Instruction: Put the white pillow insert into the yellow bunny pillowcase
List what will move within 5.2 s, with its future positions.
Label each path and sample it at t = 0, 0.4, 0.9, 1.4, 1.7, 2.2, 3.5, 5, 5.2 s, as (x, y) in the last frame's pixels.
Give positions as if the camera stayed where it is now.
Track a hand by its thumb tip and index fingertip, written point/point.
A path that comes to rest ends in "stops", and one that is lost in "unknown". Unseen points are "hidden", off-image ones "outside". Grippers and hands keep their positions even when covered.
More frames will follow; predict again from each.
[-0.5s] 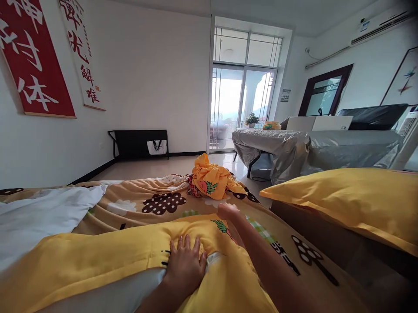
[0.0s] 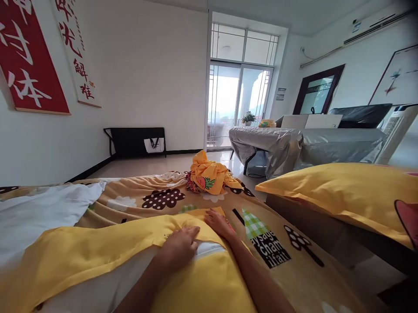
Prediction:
yellow bunny pillowcase: (134, 245) (132, 245) (138, 244) (136, 245) (134, 242) (144, 237) (145, 239) stops
white pillow insert: (124, 280) (123, 283) (136, 277) (130, 279) (135, 266) (135, 268) (134, 273) hidden (138, 274)
left hand: (193, 244)/(200, 232) (186, 227)/(191, 226) (211, 251)/(219, 240) (216, 252)/(210, 256) (218, 262)/(221, 243) (224, 234)/(230, 235) (215, 227)/(217, 224) unknown
right hand: (207, 215)/(205, 213) (206, 230)/(207, 238) (214, 220)/(208, 215) (219, 216)/(211, 214) (215, 218)/(209, 211) (225, 214)/(218, 212) stops

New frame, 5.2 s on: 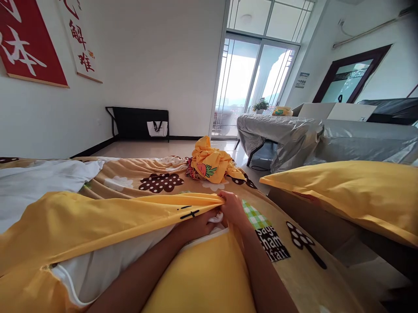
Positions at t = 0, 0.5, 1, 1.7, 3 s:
white pillow insert: (124, 256) (121, 257) (119, 258) (118, 258) (116, 259)
left hand: (218, 222)/(226, 212) (224, 224)/(225, 210) (215, 227)/(220, 217) (219, 215)/(220, 215) (210, 205)/(214, 199)

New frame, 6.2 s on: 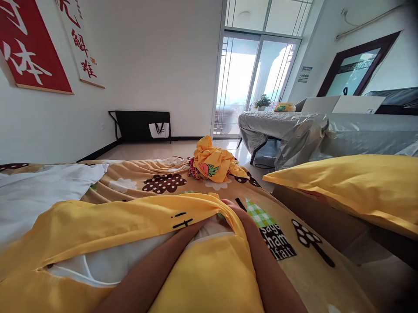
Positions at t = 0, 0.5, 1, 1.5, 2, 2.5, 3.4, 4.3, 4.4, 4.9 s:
yellow bunny pillowcase: (137, 228) (137, 228) (138, 220) (143, 217) (141, 214) (138, 217) (113, 262) (151, 263) (153, 261) (161, 252)
white pillow insert: hidden (124, 258) (126, 250) (128, 242) (184, 228) (105, 269) outside outside outside outside
right hand: (215, 208)/(214, 205) (220, 204)/(218, 200) (224, 191)/(227, 192) (223, 188)/(222, 188) (226, 184)/(223, 182) (233, 149)/(231, 153) (252, 38)/(249, 62) (262, 161)/(270, 177) (267, 167)/(276, 182) (258, 192)/(269, 194)

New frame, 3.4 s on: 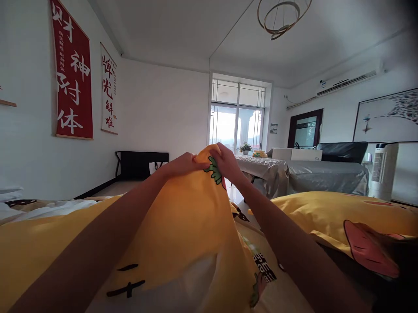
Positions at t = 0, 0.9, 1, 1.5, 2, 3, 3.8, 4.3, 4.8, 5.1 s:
yellow bunny pillowcase: (160, 239) (175, 242) (176, 243) (179, 241) (182, 246) (172, 234) (171, 230) (159, 261) (151, 267) (149, 270)
white pillow insert: (173, 292) (184, 293) (185, 290) (185, 288) (185, 293) (171, 266) (163, 249) (151, 244) (145, 245) (143, 247)
left hand: (210, 168)/(198, 173) (228, 167)/(214, 170) (228, 168)/(214, 170) (233, 177)/(215, 174) (234, 174)/(216, 175) (180, 200)/(171, 196) (170, 203)/(165, 206) (168, 215)/(168, 217) (109, 273)/(115, 263) (106, 271)/(112, 265)
right hand: (214, 151)/(214, 156) (224, 193)/(231, 202) (227, 196)/(234, 205) (228, 211)/(234, 213) (228, 206)/(224, 202) (219, 187)/(224, 196) (213, 224)/(217, 230) (213, 261)/(214, 259) (231, 283)/(225, 273) (236, 285)/(237, 284)

